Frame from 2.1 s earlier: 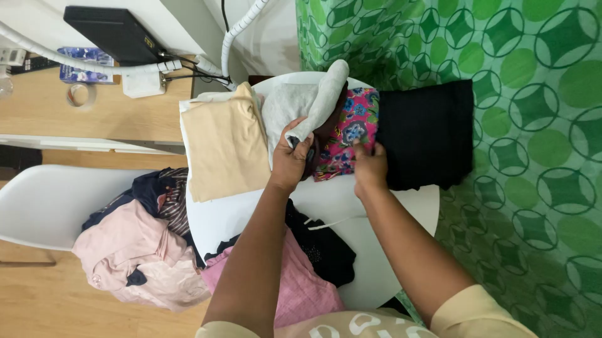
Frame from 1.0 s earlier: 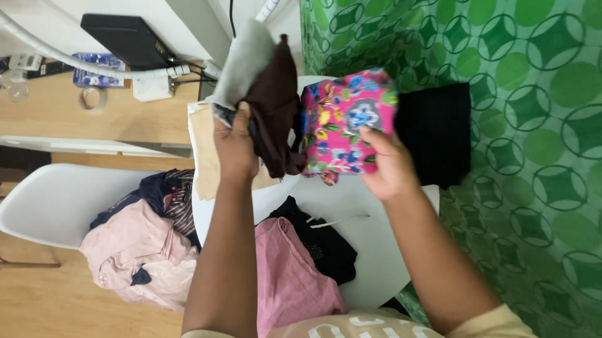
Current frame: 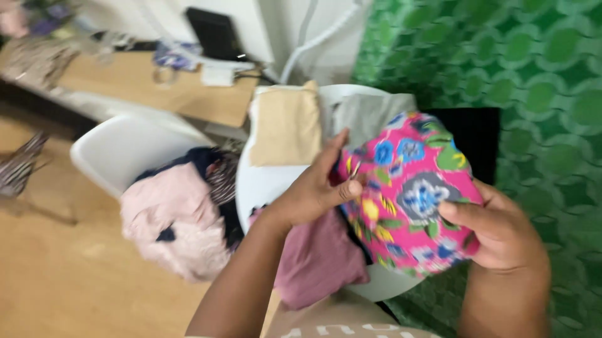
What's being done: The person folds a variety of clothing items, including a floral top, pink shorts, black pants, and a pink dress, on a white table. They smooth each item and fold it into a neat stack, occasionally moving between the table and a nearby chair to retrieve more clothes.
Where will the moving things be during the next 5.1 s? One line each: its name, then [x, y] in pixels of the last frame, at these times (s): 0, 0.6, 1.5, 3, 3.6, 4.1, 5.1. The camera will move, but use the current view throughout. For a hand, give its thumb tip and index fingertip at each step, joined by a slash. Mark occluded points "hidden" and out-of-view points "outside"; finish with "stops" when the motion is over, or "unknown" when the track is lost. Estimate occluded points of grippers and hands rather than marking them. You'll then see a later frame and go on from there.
pink floral garment: [414, 195] [328, 229] [309, 231] outside outside outside outside
left hand: [357, 182]/[341, 132] [305, 248]/[306, 194] [289, 224]/[276, 221] outside outside outside outside
right hand: [448, 206]/[426, 180] [363, 258]/[362, 182] [339, 233]/[337, 203] outside outside outside outside

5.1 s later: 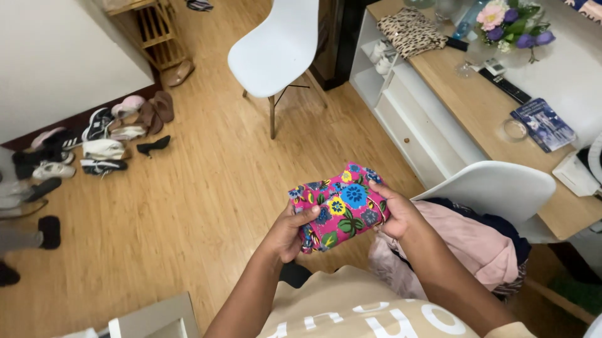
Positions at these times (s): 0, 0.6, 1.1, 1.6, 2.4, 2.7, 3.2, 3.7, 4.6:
pink floral garment: [339, 208] [335, 165] [361, 137] [390, 111] [401, 80] [403, 78] [405, 80] [421, 74] [435, 62]
left hand: [318, 206]/[321, 188] [318, 144]/[321, 134] [347, 106]/[351, 104] [384, 75]/[386, 74] [395, 51]/[398, 50] [396, 55]/[396, 55] [401, 57]/[400, 55] [418, 51]/[417, 51] [419, 44]/[431, 30]
right hand: [371, 182]/[359, 182] [372, 144]/[363, 145] [401, 113]/[392, 111] [429, 87]/[423, 88] [430, 48]/[427, 50] [430, 45]/[433, 47] [430, 57]/[437, 57] [444, 49]/[450, 47] [433, 53]/[444, 45]

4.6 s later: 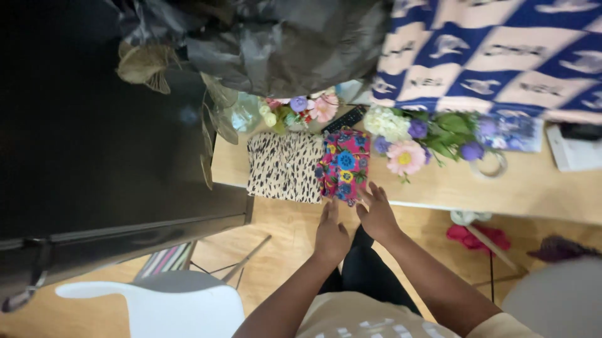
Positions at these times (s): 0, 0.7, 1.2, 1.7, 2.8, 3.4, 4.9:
left hand: [341, 226]/[331, 196] [411, 301]/[414, 260] outside outside outside outside unknown
right hand: [358, 206]/[356, 185] [421, 291]/[432, 266] outside outside outside outside outside

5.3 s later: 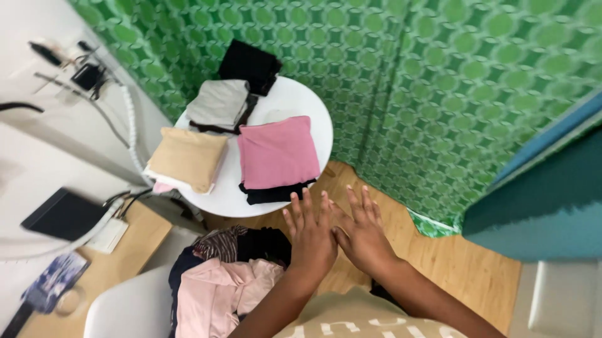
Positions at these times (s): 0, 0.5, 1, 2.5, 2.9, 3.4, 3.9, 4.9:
plain pink folded garment: [277, 152] [277, 152] [277, 152] [277, 152] [261, 182] [249, 156] [256, 171] [251, 148]
left hand: [332, 230]/[323, 193] [325, 201]/[307, 167] [306, 199]/[284, 174] [254, 177]/[218, 191] [251, 183]/[249, 199] [272, 144]/[251, 148] [249, 166]/[244, 171] [254, 144]/[253, 145]
right hand: [334, 232]/[331, 203] [328, 200]/[317, 173] [312, 199]/[296, 177] [268, 172]/[247, 158] [268, 176]/[246, 161] [256, 151]/[257, 159] [258, 145]/[243, 143] [257, 117]/[255, 129]

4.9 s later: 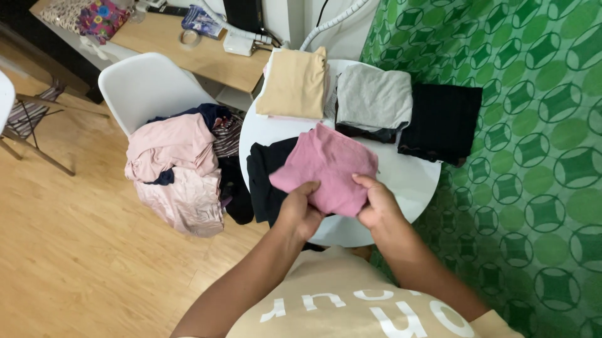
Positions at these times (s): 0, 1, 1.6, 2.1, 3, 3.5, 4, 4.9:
plain pink folded garment: [329, 171] [394, 159] [395, 101] [384, 102] stops
plain black folded garment: [268, 174] [268, 174] [268, 174] [268, 174] [268, 174] [308, 174] [308, 177] [284, 190]
left hand: [314, 181]/[320, 177] [375, 122]/[377, 126] [377, 75]/[358, 66] [379, 107]/[381, 80] [294, 179]/[296, 160] [322, 224]/[318, 188] [320, 214]/[319, 191] [264, 184]/[276, 178]
right hand: [356, 172]/[348, 170] [444, 141]/[450, 121] [441, 89]/[456, 65] [403, 114]/[410, 94] [332, 199]/[329, 178] [343, 208]/[352, 195] [338, 205]/[343, 195] [286, 199]/[292, 185]

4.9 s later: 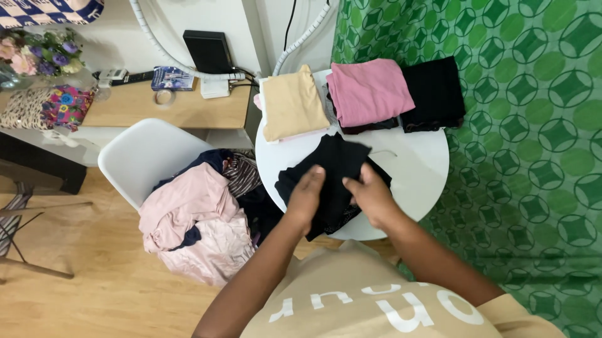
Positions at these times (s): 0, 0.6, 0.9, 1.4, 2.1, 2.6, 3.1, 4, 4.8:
plain black folded garment: [335, 177] [357, 178] [363, 176] [387, 147] [389, 72] [391, 79] stops
black studded garment: [378, 176] [378, 176] [378, 176] [378, 176] [378, 176] [378, 176] [378, 176] [353, 175] [358, 180]
left hand: [321, 170]/[323, 168] [315, 176]/[343, 179] [318, 166]/[326, 165] [369, 134]/[364, 134] [381, 65]/[353, 43] [380, 108]/[357, 83] [354, 145]/[336, 128] [339, 185]/[313, 171] [340, 178]/[349, 185]
right hand: [344, 180]/[343, 167] [384, 163]/[371, 135] [407, 149]/[404, 125] [435, 129]/[429, 114] [436, 61]/[439, 42] [408, 109]/[404, 88] [396, 153]/[393, 136] [367, 194]/[361, 164] [344, 201]/[354, 166]

